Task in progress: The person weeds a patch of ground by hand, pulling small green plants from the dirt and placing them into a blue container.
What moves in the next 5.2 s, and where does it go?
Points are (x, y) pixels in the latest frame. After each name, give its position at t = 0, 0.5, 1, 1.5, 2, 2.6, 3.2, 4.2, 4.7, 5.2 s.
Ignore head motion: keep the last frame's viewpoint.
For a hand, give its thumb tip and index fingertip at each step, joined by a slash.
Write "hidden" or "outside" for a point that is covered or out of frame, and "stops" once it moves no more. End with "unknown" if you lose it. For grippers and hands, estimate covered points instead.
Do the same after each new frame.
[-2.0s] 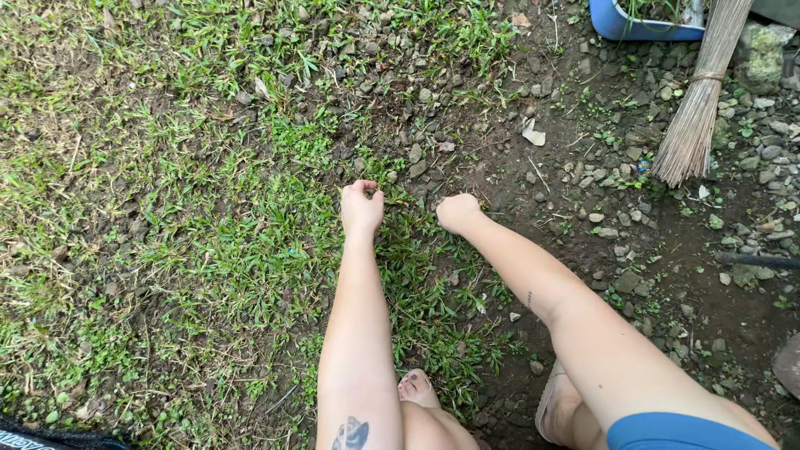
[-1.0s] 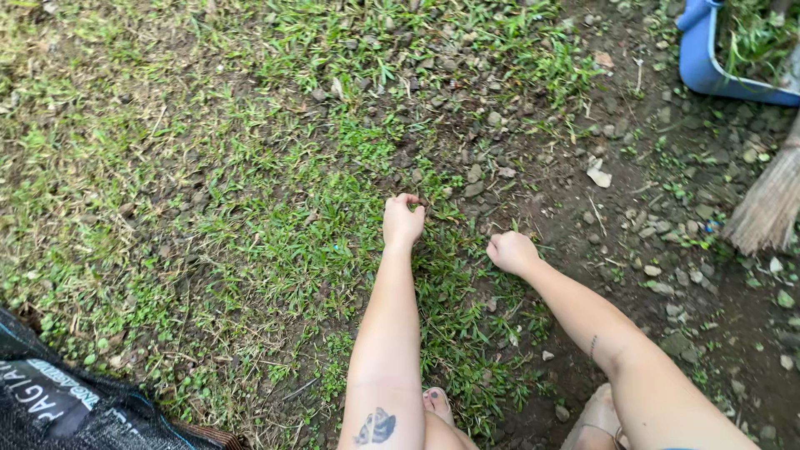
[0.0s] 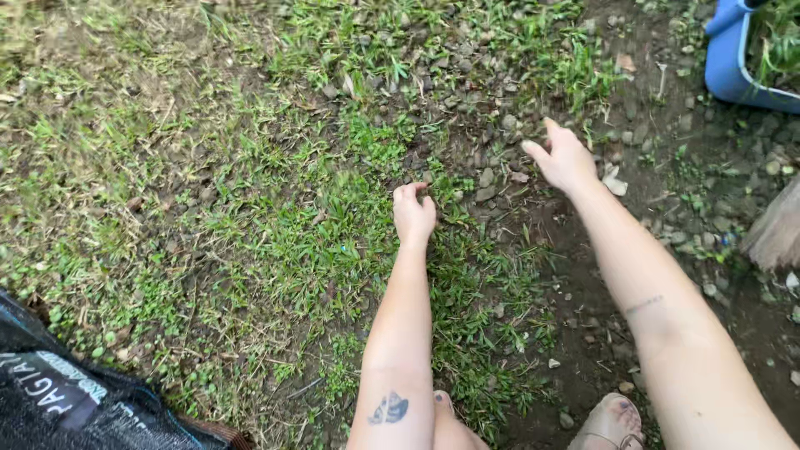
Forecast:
small bunch of green weeds: (422, 193) (424, 195) (426, 194) (384, 183) (330, 228) hidden hidden hidden (396, 199) hidden
left hand: (428, 198)/(423, 187) (429, 199)/(424, 188) (431, 199)/(426, 188) (389, 189)/(384, 177) (334, 231)/(329, 219) (395, 211)/(397, 208) (403, 219)/(401, 219) (404, 231)/(405, 228) (399, 200)/(398, 193) (385, 221)/(378, 204)
right hand: (527, 152)/(540, 140) (523, 199)/(523, 193) (542, 178)/(546, 174) (498, 162)/(514, 160) (414, 195)/(418, 186) (437, 216)/(436, 199) (418, 220)/(418, 217) (418, 232)/(422, 234) (435, 190)/(439, 193) (482, 187)/(469, 157)

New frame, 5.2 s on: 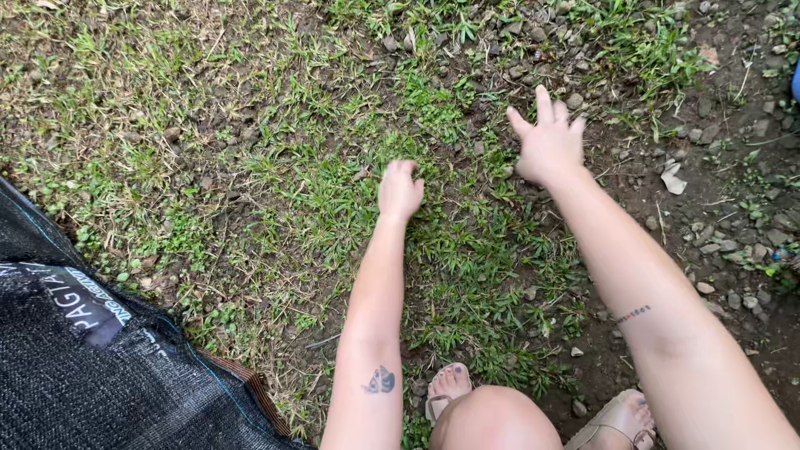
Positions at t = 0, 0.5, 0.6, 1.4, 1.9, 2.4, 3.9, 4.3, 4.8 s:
small bunch of green weeds: hidden hidden hidden hidden (376, 144) (368, 158) (362, 174) (372, 179) (375, 177)
left hand: (419, 181)/(413, 162) (441, 194)/(435, 190) (438, 190)/(434, 188) (436, 207)/(433, 206) (379, 150)/(373, 163) (365, 172)/(373, 159) (371, 187)/(369, 190) (377, 199)/(377, 199) (411, 136)/(392, 134)
right hand: (532, 156)/(523, 121) (483, 194)/(469, 181) (472, 195)/(464, 181) (471, 198)/(477, 189) (499, 171)/(509, 167) (473, 180)/(463, 156) (464, 197)/(447, 176) (471, 200)/(455, 178) (475, 195)/(461, 168)

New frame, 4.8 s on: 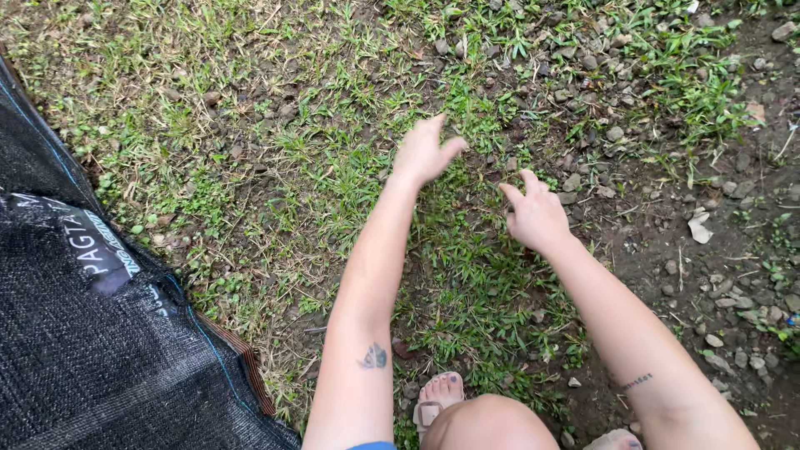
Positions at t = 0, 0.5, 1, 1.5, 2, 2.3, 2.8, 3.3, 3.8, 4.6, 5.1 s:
small bunch of green weeds: (411, 178) (416, 177) hidden hidden hidden hidden (436, 170) (453, 182) (469, 193) (513, 200) (493, 193)
left hand: (460, 145)/(440, 139) (432, 212)/(433, 197) (440, 210)/(441, 205) (446, 217)/(447, 214) (447, 217)/(444, 217) (452, 224)/(448, 226) (447, 182)/(437, 167) (459, 230)/(442, 219) (470, 202)/(462, 199) (514, 212)/(509, 202) (498, 202)/(495, 198)
right hand: (511, 215)/(503, 186) (519, 218)/(509, 193) (549, 232)/(542, 210) (539, 236)/(533, 215) (509, 222)/(496, 194) (514, 224)/(502, 198) (544, 227)/(535, 201) (561, 235)/(554, 211) (557, 264)/(558, 242) (539, 262)/(539, 264) (546, 262)/(551, 267)

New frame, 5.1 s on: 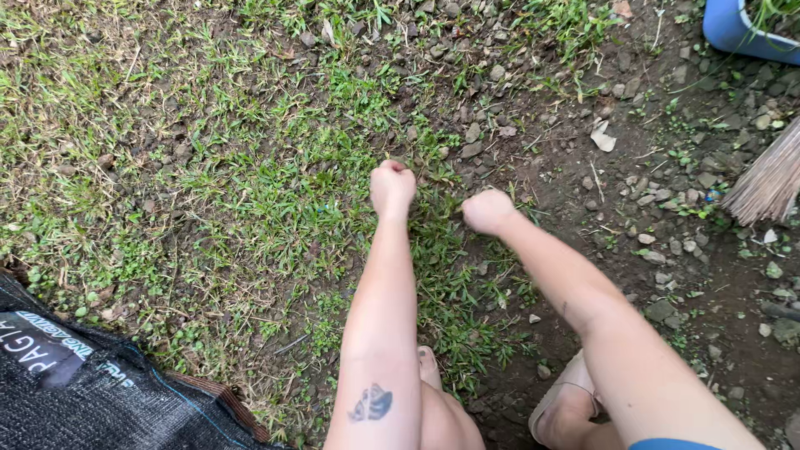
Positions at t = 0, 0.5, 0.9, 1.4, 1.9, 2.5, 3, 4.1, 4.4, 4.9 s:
small bunch of green weeds: (399, 167) (399, 162) (388, 163) (395, 163) (393, 162) (398, 160) (387, 165) (391, 165) (390, 162) (376, 154)
left hand: (406, 174)/(404, 172) (407, 165)/(395, 163) (400, 164)/(389, 162) (405, 164)/(395, 162) (405, 163)/(396, 159) (408, 161)/(398, 157) (398, 165)/(391, 164) (404, 164)/(395, 161) (385, 147)/(386, 148) (385, 147)/(383, 148)
right hand: (475, 213)/(482, 216) (527, 125)/(537, 113) (450, 180)/(439, 161) (439, 186)/(453, 171) (456, 188)/(460, 189) (452, 177)/(458, 161) (429, 184)/(438, 181) (487, 131)/(504, 120) (462, 170)/(477, 156) (455, 186)/(456, 186)

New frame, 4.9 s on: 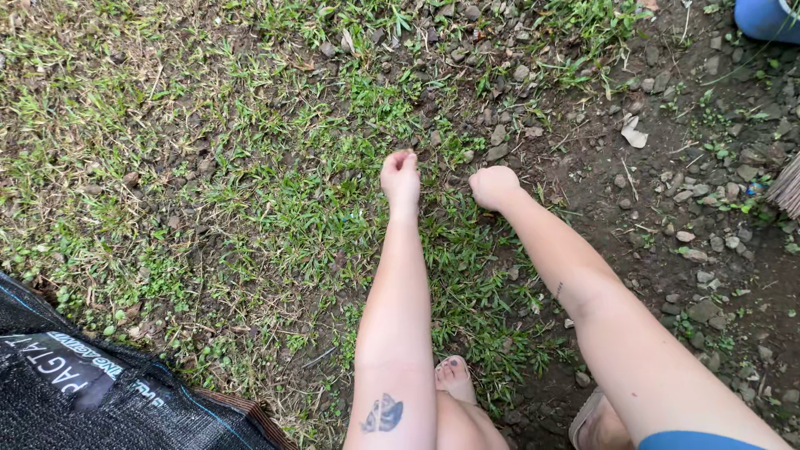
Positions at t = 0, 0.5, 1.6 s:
small bunch of green weeds: (402, 162) (414, 164) (436, 163)
left hand: (412, 156)/(409, 156) (424, 163)/(417, 160) (445, 167)/(435, 169)
right hand: (483, 192)/(483, 192) (492, 181)/(494, 181) (509, 222)/(526, 223)

